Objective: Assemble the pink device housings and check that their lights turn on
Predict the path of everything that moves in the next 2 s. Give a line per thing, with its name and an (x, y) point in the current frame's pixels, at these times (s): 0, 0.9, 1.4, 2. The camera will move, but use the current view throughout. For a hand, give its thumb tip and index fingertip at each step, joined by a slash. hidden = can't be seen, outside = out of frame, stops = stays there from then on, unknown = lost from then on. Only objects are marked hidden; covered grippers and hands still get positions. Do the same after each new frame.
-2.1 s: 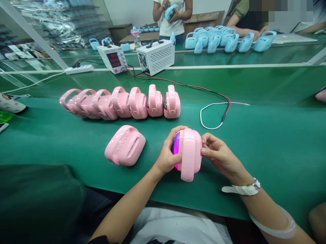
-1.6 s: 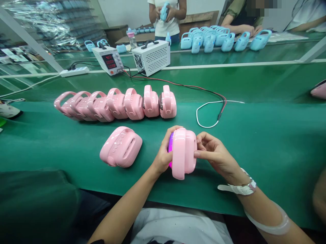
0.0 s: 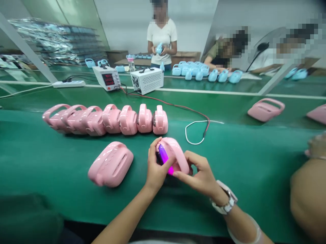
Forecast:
pink speaker with handle: (172, 157) (211, 112) (227, 93) (208, 112)

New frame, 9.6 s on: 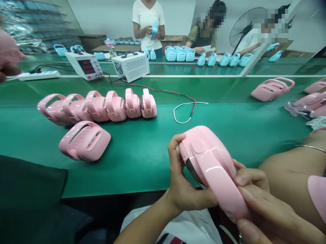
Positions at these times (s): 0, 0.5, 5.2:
pink speaker with handle: (210, 166) (174, 143) (177, 166)
left hand: (231, 196)/(191, 141) (181, 150)/(161, 123) (186, 167)/(163, 142)
right hand: (228, 211)/(241, 194) (194, 170)/(189, 163) unknown

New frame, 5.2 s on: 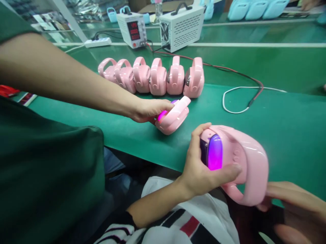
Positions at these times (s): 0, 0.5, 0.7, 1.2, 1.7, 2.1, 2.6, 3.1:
pink speaker with handle: (232, 161) (303, 78) (314, 74) outside stops
pink speaker with handle: (173, 117) (173, 117) (173, 117) (171, 111) (223, 145) (224, 148) (226, 148) (220, 146)
small black memory card: hidden (262, 151) (262, 151) (262, 151) (265, 157) (262, 151) hidden hidden
left hand: (249, 168)/(209, 127) (190, 140)/(196, 137) (166, 138)/(169, 135) (171, 121)/(165, 118) (224, 169)/(210, 161) (223, 141)/(219, 125) (222, 144)/(224, 128) (220, 142)/(218, 128)

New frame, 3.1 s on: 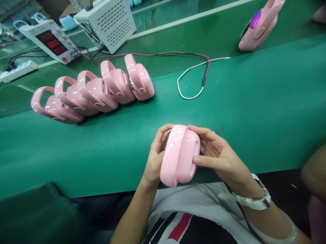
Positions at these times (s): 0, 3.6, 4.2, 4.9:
right hand: (189, 159)/(189, 129) (244, 139)/(225, 137) (175, 177)/(186, 128) (176, 176)/(186, 127)

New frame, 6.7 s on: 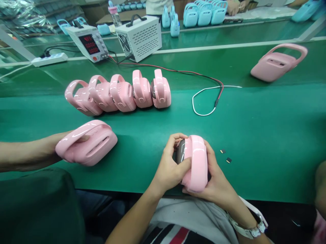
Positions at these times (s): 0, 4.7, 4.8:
pink speaker with handle: (89, 143) (128, 135) (127, 134)
right hand: (181, 185)/(198, 139) (130, 159)/(136, 106) (129, 158)/(134, 106)

